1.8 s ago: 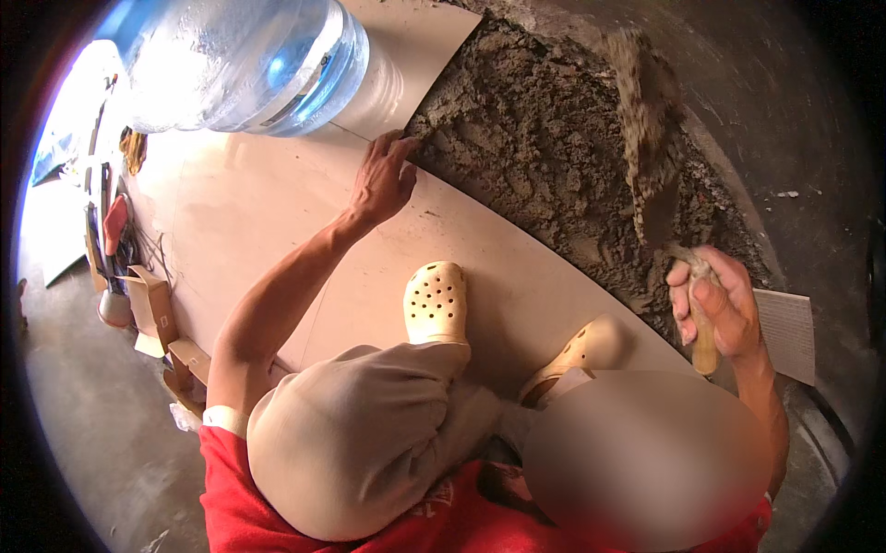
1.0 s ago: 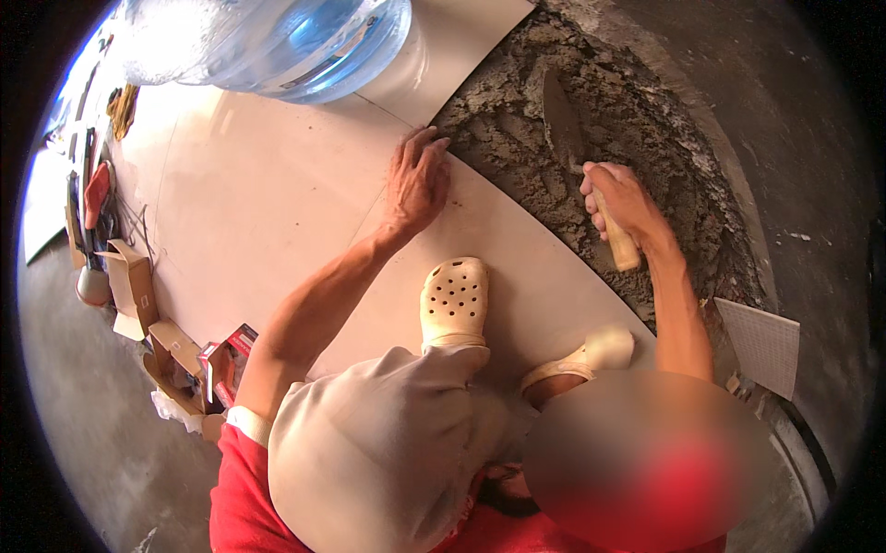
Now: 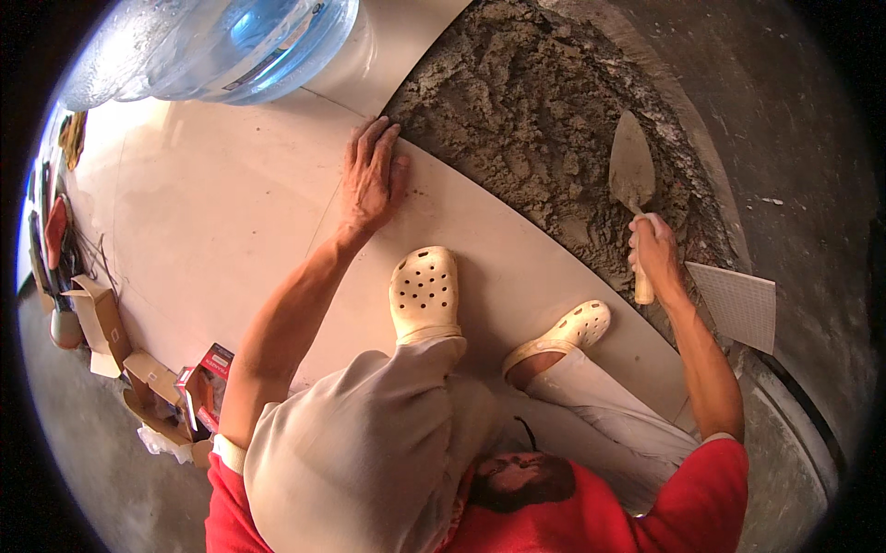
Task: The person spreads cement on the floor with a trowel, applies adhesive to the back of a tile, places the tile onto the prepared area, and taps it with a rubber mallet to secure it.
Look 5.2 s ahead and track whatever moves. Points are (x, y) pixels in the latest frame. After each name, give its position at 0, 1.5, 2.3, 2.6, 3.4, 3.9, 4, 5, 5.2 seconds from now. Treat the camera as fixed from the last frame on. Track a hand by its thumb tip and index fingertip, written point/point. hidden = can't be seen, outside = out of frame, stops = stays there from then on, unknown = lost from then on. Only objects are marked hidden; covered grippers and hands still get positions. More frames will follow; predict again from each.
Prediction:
pointed trowel with wooden handle: (633, 173) (516, 147) (484, 114) (480, 88) (542, 60) (534, 42) (554, 59) (614, 218) (576, 211)
left hand: (403, 157)/(396, 126) (411, 166)/(408, 128) (392, 161)/(390, 124) (393, 158)/(393, 121) (393, 151)/(396, 118) (393, 152)/(396, 119) (389, 152)/(392, 119) (405, 148)/(413, 118) (418, 148)/(429, 120)
right hand: (638, 214)/(632, 229) (564, 189)/(569, 202) (529, 138)/(544, 134) (532, 102)/(537, 102) (576, 91)/(588, 91) (560, 57)/(578, 81) (585, 67)/(603, 95) (644, 248)/(652, 251) (610, 240)/(619, 242)

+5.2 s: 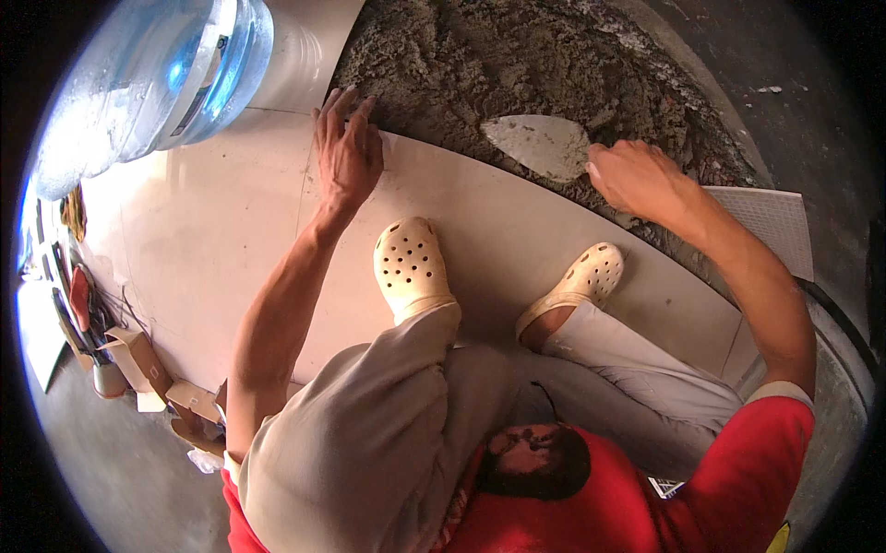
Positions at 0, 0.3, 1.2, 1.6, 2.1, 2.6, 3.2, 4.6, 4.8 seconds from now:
pointed trowel with wooden handle: (551, 147) (626, 168) (654, 209) (657, 213) (649, 141) (643, 150) (553, 31) (673, 150) (688, 167)
left hand: (369, 126)/(371, 97) (363, 126)/(364, 98) (364, 115)/(369, 89) (367, 111)/(371, 85) (357, 123)/(361, 95) (369, 125)/(365, 91) (380, 121)/(353, 90) (387, 125)/(353, 90) unknown
right hand: (597, 170)/(611, 171) (662, 194)/(671, 193) (685, 239)/(692, 236) (688, 246)/(694, 245) (674, 168)/(683, 175) (672, 175)/(683, 186) (608, 53)/(631, 67) (697, 187)/(700, 192) (706, 194)/(710, 208)

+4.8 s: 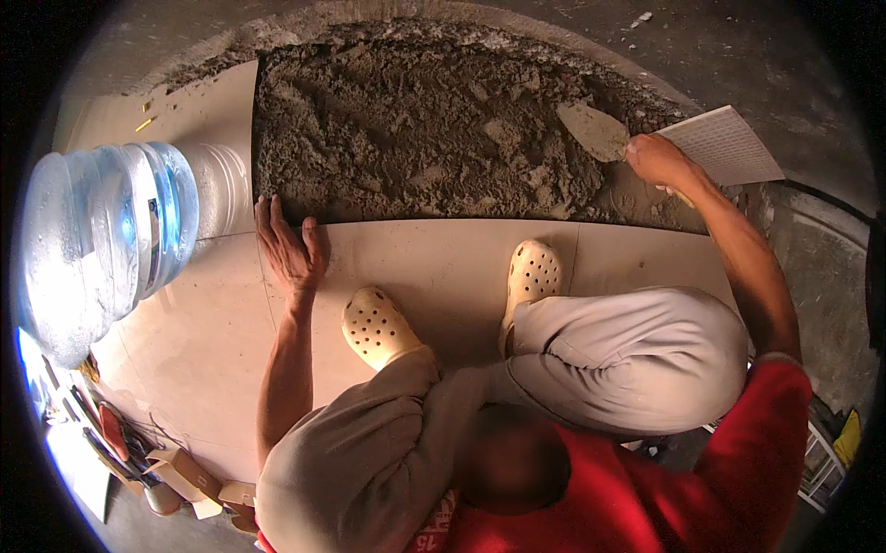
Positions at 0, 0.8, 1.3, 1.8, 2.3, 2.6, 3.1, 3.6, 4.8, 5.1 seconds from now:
pointed trowel with wooden handle: (602, 134) (604, 132) (598, 170) (610, 163) (622, 157) (606, 156) (602, 206) (601, 204) (621, 213) (630, 202)
right hand: (629, 152)/(640, 163) (630, 154)/(641, 165) (630, 189)/(634, 188) (637, 177)/(646, 182) (648, 166)/(661, 169) (640, 171)/(652, 175) (636, 227)/(644, 230) (633, 228)/(638, 228) (653, 231)/(659, 228) (653, 224)/(661, 223)

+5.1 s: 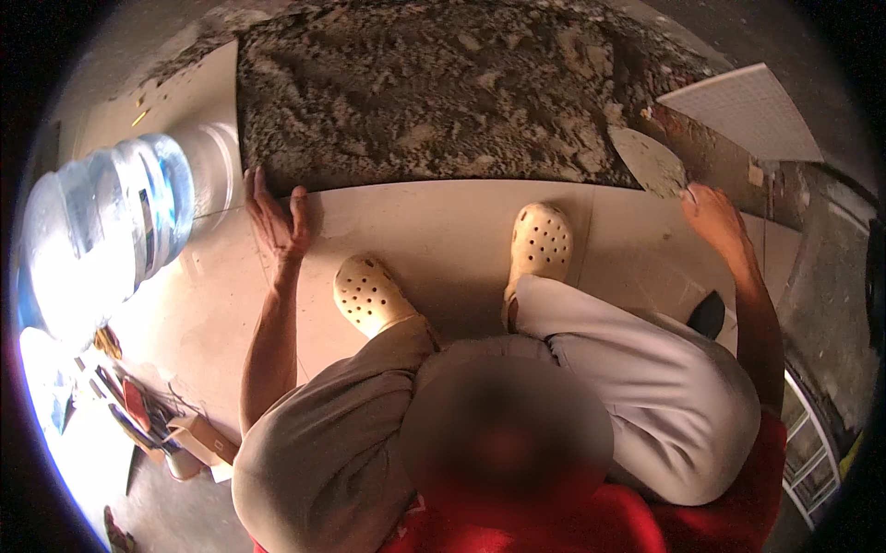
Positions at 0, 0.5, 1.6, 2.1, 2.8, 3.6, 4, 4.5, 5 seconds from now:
pointed trowel with wooden handle: (655, 166) (425, 99) (477, 26) (389, 22) (330, 39) (255, 161) (274, 182) (456, 141) (495, 113)
right hand: (680, 193)/(689, 192) (487, 122)/(503, 108) (513, 23)/(543, 35) (424, 9)/(459, 18) (357, 14)/(403, 13) (264, 161)/(303, 153) (304, 187)/(322, 163) (513, 144)/(519, 125) (554, 142)/(570, 133)

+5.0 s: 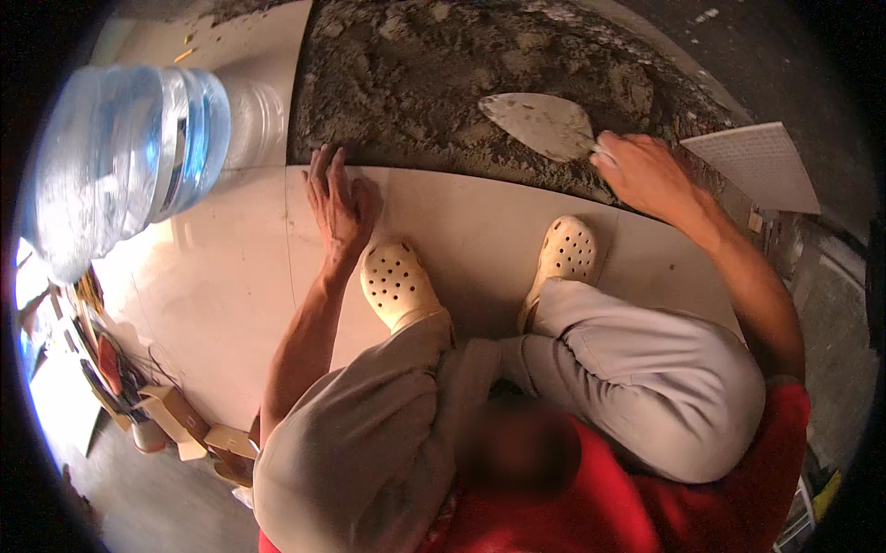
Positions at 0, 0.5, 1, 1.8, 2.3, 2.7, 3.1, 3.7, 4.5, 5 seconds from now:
pointed trowel with wooden handle: (552, 127) (571, 86) (616, 86) (668, 128) (654, 139) (671, 141) (683, 140) (676, 192) (635, 169) (513, 34)
left hand: (355, 182)/(340, 151) (362, 166)/(353, 135) (351, 170)/(341, 139) (348, 163)/(338, 133) (362, 155)/(354, 126) (365, 160)/(360, 130) (364, 156)/(361, 124) (364, 159)/(359, 130) (370, 163)/(366, 132) (365, 172)/(357, 141)
right hand: (601, 163)/(614, 158) (602, 111)/(616, 112) (649, 104)/(661, 106) (691, 155)/(699, 150) (676, 172)/(682, 169) (696, 168)/(704, 183) (709, 159)/(714, 171) (686, 200)/(675, 219) (670, 204)/(677, 200) (540, 42)/(570, 50)

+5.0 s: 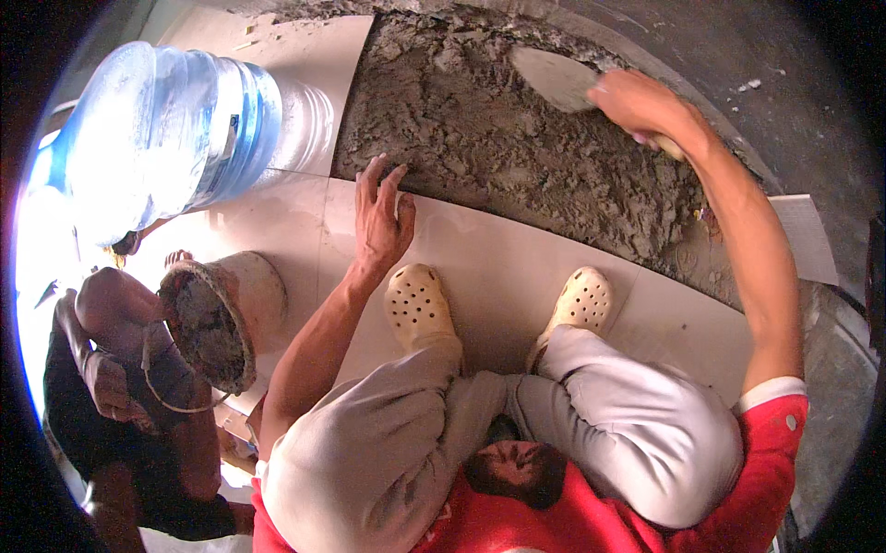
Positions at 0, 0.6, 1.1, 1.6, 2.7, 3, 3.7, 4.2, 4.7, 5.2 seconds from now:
pointed trowel with wooden handle: (562, 82) (540, 91) (469, 53) (491, 90) (505, 152) (495, 168) (597, 176) (617, 205) (618, 184) (680, 243)
left hand: (404, 196)/(401, 166) (397, 192)/(394, 162) (401, 189)/(400, 161) (384, 188)/(382, 162) (380, 206)/(383, 185) (386, 200)/(389, 177) (376, 192)/(383, 172) (387, 180)/(395, 162) (398, 175)/(408, 161) (395, 176)/(403, 162)
right hand: (587, 94)/(614, 105) (561, 91)/(592, 98) (493, 42)/(528, 57) (525, 91)/(554, 93) (548, 164)/(566, 159) (549, 183)/(572, 181) (637, 193)/(651, 191) (653, 230)/(664, 227) (654, 213)/(666, 213) (705, 270)/(716, 275)

